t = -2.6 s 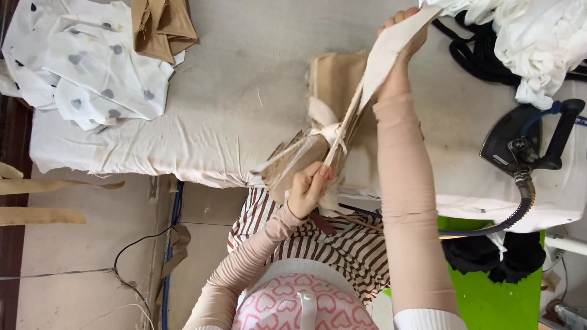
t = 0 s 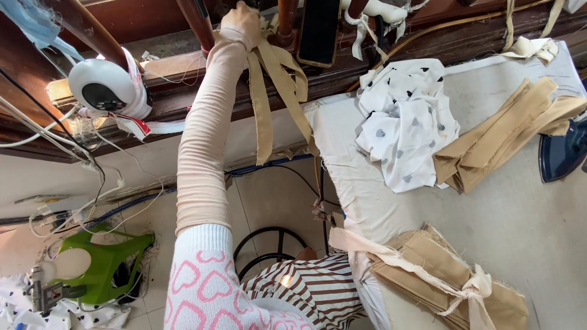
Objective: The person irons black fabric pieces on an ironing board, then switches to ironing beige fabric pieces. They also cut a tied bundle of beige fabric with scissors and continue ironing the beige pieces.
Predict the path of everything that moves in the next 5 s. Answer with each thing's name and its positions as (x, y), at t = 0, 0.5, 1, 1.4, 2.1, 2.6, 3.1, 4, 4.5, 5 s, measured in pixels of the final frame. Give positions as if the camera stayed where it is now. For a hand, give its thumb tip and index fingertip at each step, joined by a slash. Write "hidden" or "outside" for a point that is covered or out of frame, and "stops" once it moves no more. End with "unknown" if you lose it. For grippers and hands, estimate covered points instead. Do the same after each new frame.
bundle of beige fabric pieces: (449, 286) (449, 286) (449, 284) (447, 284) (477, 307) (477, 307) (477, 307) outside outside (461, 308)
cream fabric tie strip: (473, 287) (473, 287) (473, 287) (473, 287) (489, 302) (499, 312) (497, 310) outside (447, 314) (439, 287)
small metal thread snips: hidden hidden hidden hidden outside outside outside outside (395, 321) (435, 313)
left hand: (251, 30)/(252, 20) (257, 71)/(257, 71) (266, 75)/(258, 71) (243, 54)/(244, 57) outside outside outside (483, 295)/(483, 289) (479, 287)/(495, 285) (426, 284)/(439, 288)

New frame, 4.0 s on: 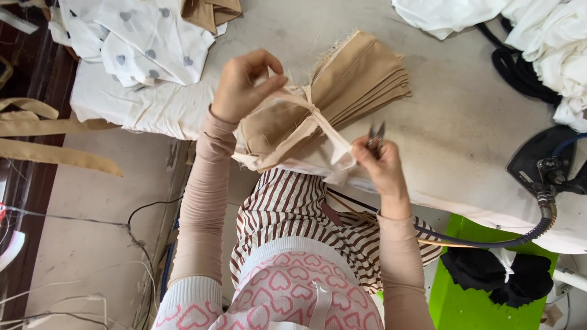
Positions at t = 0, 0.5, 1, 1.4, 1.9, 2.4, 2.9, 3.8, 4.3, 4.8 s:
cream fabric tie strip: (310, 105) (299, 119) (295, 105) (302, 110) (306, 114) (301, 111) (300, 112) (301, 107) (304, 100) (310, 102)
small metal thread snips: (375, 142) (285, 166) (321, 122) (330, 121) (335, 120) (313, 126) (311, 125) (318, 120) (329, 100) (353, 79)
left hand: (288, 79)/(281, 76) (287, 76)/(286, 61) (297, 112)/(303, 104) (304, 123)/(308, 110) (303, 122)/(307, 114) (300, 116)/(303, 108) (301, 117)/(304, 111) (298, 116)/(304, 92) (302, 120)/(298, 105) (300, 118)/(301, 117)
right hand: (356, 149)/(349, 154) (273, 171)/(270, 167) (306, 129)/(309, 132) (311, 125)/(311, 128) (318, 124)/(318, 125) (323, 125)/(318, 140) (318, 120)/(314, 136) (304, 121)/(310, 119) (311, 97)/(315, 106) (337, 82)/(335, 91)

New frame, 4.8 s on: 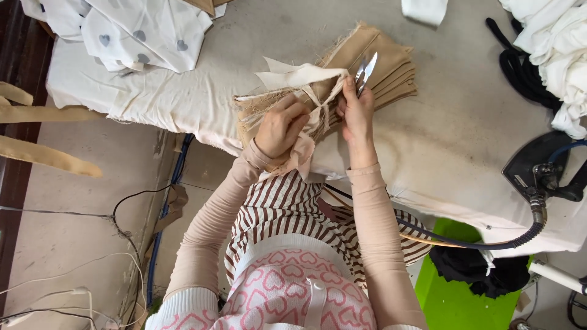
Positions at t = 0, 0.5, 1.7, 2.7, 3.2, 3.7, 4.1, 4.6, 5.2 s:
cream fabric tie strip: (319, 99) (307, 101) (309, 94) stops
small metal thread snips: (364, 75) (336, 110) (332, 95) (318, 125) (318, 115) (314, 108) (341, 108) (115, 122) (28, 149)
left hand: (308, 115)/(308, 114) (297, 109)/(297, 115) (312, 113)/(296, 116) (305, 114)/(324, 107) (308, 117)/(332, 104) (307, 111)/(325, 87) (315, 112)/(314, 103) (136, 140)/(124, 132) outside
right hand: (347, 78)/(345, 87) (352, 109)/(322, 113) (313, 96)/(317, 96) (324, 134)/(309, 142) (320, 122)/(308, 131) (319, 119)/(311, 131) (343, 113)/(335, 111) (354, 124)/(360, 109) (402, 122)/(405, 114)

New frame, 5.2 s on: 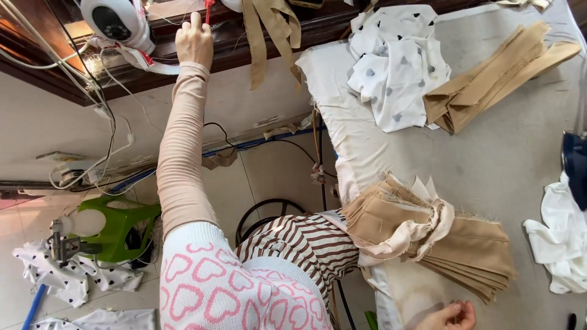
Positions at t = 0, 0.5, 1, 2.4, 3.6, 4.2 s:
bundle of beige fabric pieces: (427, 234) (427, 234) (427, 234) (428, 229) (397, 117) (408, 120)
cream fabric tie strip: (431, 225) (431, 225) (431, 225) (425, 228) (384, 107) (368, 139)
small metal thread snips: (270, 63) (224, 34) (193, 30) hidden hidden hidden
left hand: (201, 29)/(201, 32) (208, 32)/(206, 38) (165, 33)/(165, 34) (402, 250)/(458, 236) (445, 122)/(434, 123) (414, 140)/(409, 142)
right hand: (460, 307)/(467, 304) (452, 305)/(460, 300) (452, 299)/(461, 296) (450, 298)/(458, 296) (449, 297)/(457, 293) (447, 296)/(453, 291)

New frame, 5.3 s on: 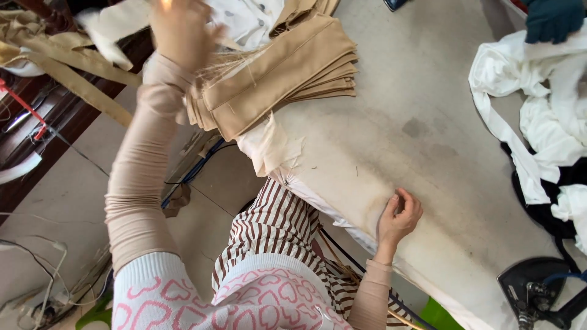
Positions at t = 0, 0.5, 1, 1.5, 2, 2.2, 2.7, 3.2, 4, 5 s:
black steam iron: (541, 291) (541, 291) (554, 289) (516, 275) (510, 273) (510, 275) (511, 270) (422, 189) (503, 204) (380, 171)
single beige fabric piece: (271, 66) (276, 67) (286, 66) (271, 64) (368, 69) (425, 169) (431, 186) (418, 188) (436, 178) (440, 171)
right hand: (395, 197)/(398, 191) (451, 213)/(454, 207) (584, 277)/outside (547, 275)/(543, 277) (538, 272)/(533, 266) (540, 276)/(537, 267) (526, 266)/(527, 270) (423, 179)/(437, 180) (513, 196)/(520, 211) (364, 191)/(380, 177)

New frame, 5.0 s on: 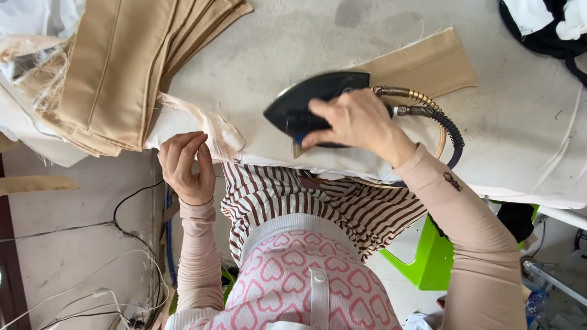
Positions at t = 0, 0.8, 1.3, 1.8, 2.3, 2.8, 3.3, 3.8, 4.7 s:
black steam iron: (321, 108) (489, 76) (526, 100) stops
single beige fabric piece: (385, 82) (377, 92) (384, 95) (379, 99) (355, 80) (347, 77) (353, 88) (351, 95) (348, 90)
left hand: (201, 141)/(208, 137) (291, 114)/(288, 102) (315, 117)/(312, 111) (331, 128)/(330, 118) (289, 49)/(295, 28) (293, 47)/(291, 43) (315, 66)/(324, 53) (338, 88)/(336, 87) (355, 103)/(359, 87)
right hand: (306, 152)/(321, 121) (515, 44)/(517, 62) (571, 60)/(556, 87) (432, 76)/(421, 50) (410, 80)/(415, 66) (414, 73)/(415, 66) (410, 87)/(412, 91) (410, 99)/(411, 101) (412, 113)/(408, 106)

